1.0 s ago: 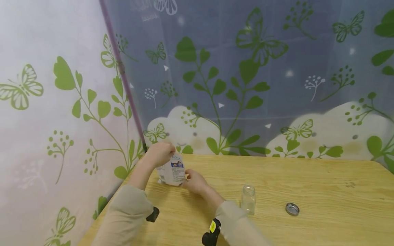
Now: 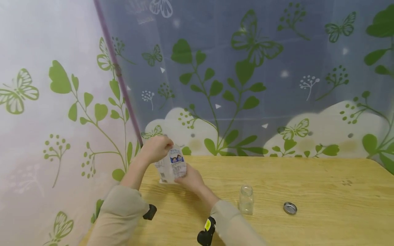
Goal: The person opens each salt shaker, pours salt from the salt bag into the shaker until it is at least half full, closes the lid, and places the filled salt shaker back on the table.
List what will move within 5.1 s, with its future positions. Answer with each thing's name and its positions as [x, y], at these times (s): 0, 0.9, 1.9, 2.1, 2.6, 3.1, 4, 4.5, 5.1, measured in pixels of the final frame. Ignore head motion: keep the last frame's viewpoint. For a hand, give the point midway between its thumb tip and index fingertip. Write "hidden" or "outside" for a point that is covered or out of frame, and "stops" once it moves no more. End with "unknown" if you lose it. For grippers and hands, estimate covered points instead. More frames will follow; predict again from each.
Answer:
white printed salt bag: [171, 166] [183, 143] [238, 144] [247, 146] [266, 151] [279, 167] [279, 182] stops
left hand: [174, 145] [183, 122] [233, 121] [243, 122] [260, 126] [276, 141] [269, 155] [256, 168] [253, 169]
right hand: [178, 171] [193, 153] [249, 152] [258, 154] [276, 159] [289, 171] [293, 184] stops

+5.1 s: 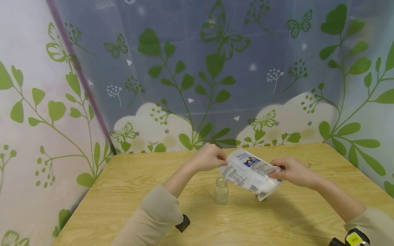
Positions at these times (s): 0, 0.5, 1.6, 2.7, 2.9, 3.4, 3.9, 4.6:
white printed salt bag: [251, 174] [248, 173] [246, 171] [245, 169] stops
left hand: [226, 161] [222, 162] [219, 163] [216, 166] stops
right hand: [263, 171] [260, 169] [257, 165] [256, 163] [255, 162] [254, 161] stops

